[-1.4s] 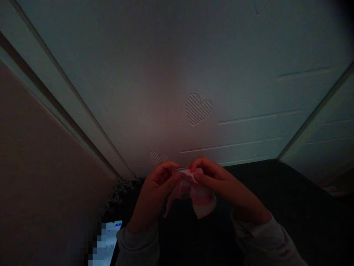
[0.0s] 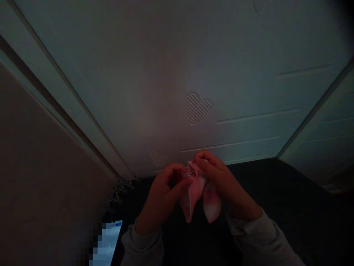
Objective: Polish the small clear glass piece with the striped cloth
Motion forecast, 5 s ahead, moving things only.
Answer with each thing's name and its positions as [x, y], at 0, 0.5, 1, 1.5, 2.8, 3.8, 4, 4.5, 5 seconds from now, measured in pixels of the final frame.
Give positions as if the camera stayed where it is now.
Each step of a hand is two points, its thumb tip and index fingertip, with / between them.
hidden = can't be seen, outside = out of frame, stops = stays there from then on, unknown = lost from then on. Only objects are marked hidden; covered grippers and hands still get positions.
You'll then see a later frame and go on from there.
pink and white striped cloth: [200, 189] [209, 206] [206, 190] [202, 180] [207, 191] [201, 192] [202, 192] [203, 193] [206, 187]
small clear glass piece: [188, 174] [187, 178] [191, 172] [184, 173] [185, 175] [177, 173] [178, 173] [180, 174] [186, 173]
left hand: [190, 178]/[188, 176] [189, 184]/[188, 180] [194, 185]/[193, 182] [188, 176]/[183, 176] [186, 182]/[182, 178] [179, 182]/[173, 175] [178, 180]/[174, 174] [179, 179]/[177, 175] [188, 180]/[187, 174]
right hand: [193, 162]/[196, 167] [192, 170]/[190, 178] [196, 163]/[199, 169] [206, 157]/[198, 154] [198, 177]/[193, 176] [193, 182]/[187, 180] [192, 180]/[188, 181] [192, 179]/[191, 181] [196, 170]/[196, 167]

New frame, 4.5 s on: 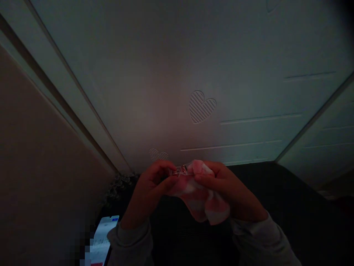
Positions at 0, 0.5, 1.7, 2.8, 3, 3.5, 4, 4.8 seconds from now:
pink and white striped cloth: [201, 191] [205, 185] [213, 182] [214, 180] [214, 182] [201, 174] [195, 168] [191, 176]
small clear glass piece: [179, 171] [185, 171] [196, 172] [195, 173] [194, 174] [185, 172] [184, 163] [183, 163]
left hand: [178, 177]/[176, 172] [188, 177]/[186, 172] [203, 185]/[199, 168] [201, 184]/[199, 166] [201, 183]/[199, 165] [189, 174]/[194, 158] [182, 168]/[186, 158] [178, 169]/[185, 159]
right hand: [191, 177]/[190, 179] [195, 168]/[195, 166] [201, 161]/[202, 168] [218, 146]/[208, 162] [212, 161]/[210, 160] [202, 166]/[198, 166] [198, 162]/[197, 161] [190, 169]/[188, 165]

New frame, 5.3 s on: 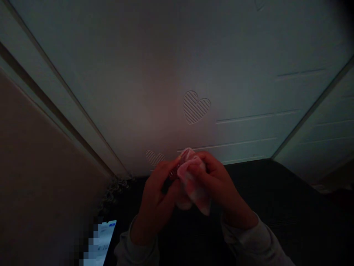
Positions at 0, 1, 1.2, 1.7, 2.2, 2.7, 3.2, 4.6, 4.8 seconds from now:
pink and white striped cloth: [192, 181] [190, 179] [186, 184] [176, 202] [182, 185] [182, 191] [183, 189] [180, 195] [180, 194]
small clear glass piece: [173, 173] [165, 179] [163, 180] hidden hidden hidden [170, 178] [172, 182] [173, 182]
left hand: [178, 177]/[185, 160] [177, 171]/[179, 163] [173, 171]/[177, 166] [146, 179]/[164, 183] [177, 164]/[180, 169] [172, 170]/[177, 176] [165, 169]/[170, 170] [171, 170]/[171, 168] [171, 170]/[172, 168]
right hand: [187, 166]/[186, 166] [188, 168]/[190, 158] [185, 169]/[185, 171] [177, 187]/[181, 196] [185, 165]/[182, 172] [182, 171]/[180, 176] [187, 168]/[185, 172] [175, 178]/[176, 181] [175, 177]/[174, 180]

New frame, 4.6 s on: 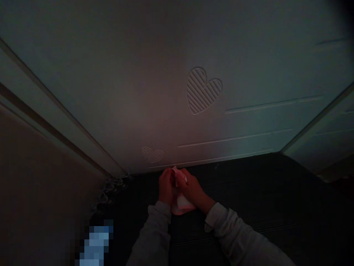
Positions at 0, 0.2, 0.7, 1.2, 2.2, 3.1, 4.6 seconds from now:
pink and white striped cloth: [181, 194] [182, 194] [181, 191] [181, 192] [182, 192] [184, 185] [177, 179]
small clear glass piece: [173, 180] [173, 179] [173, 179] hidden hidden hidden [175, 168]
right hand: [176, 176]/[177, 179] [176, 175]/[175, 178] [178, 172]/[177, 177] [178, 174]/[175, 175] [179, 173]/[179, 176] [184, 165]/[182, 169] [183, 167]/[179, 168]

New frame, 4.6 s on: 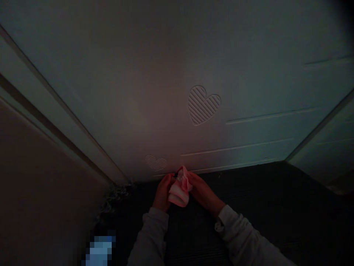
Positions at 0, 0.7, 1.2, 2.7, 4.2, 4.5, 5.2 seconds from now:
pink and white striped cloth: [180, 188] [184, 199] [183, 197] [187, 194] [186, 190] stops
small clear glass piece: [178, 177] [177, 182] [177, 181] [180, 185] [181, 182] stops
left hand: [171, 174]/[175, 174] [171, 175]/[175, 174] [171, 174]/[175, 174] [175, 179]/[179, 178] [175, 176]/[178, 175] [179, 179]/[182, 177] [180, 179]/[182, 177]
right hand: [186, 175]/[182, 177] [184, 188]/[181, 187] [184, 187]/[181, 184] [183, 186]/[183, 182] [187, 179]/[183, 177] [190, 173]/[184, 171] [185, 178]/[182, 177]

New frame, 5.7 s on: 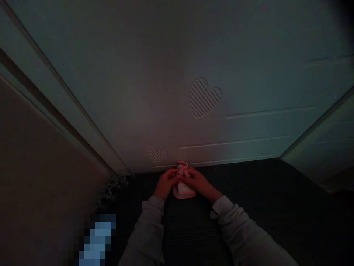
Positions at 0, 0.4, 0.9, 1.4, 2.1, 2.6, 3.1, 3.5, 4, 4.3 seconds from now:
small clear glass piece: [180, 174] [180, 176] [180, 173] [178, 171] [177, 171] [178, 173] [175, 176] [174, 176] [179, 186] [179, 185]
left hand: [179, 173]/[180, 171] [180, 175]/[181, 173] [176, 171]/[177, 168] [174, 169]/[176, 167] [172, 168]/[174, 166] [175, 169]/[178, 167] [170, 163]/[174, 161] [169, 164]/[174, 163] [170, 160]/[172, 164] [167, 150]/[167, 155]
right hand: [180, 178]/[178, 174] [180, 183]/[177, 172] [183, 174]/[182, 169] [186, 172]/[184, 169] stops

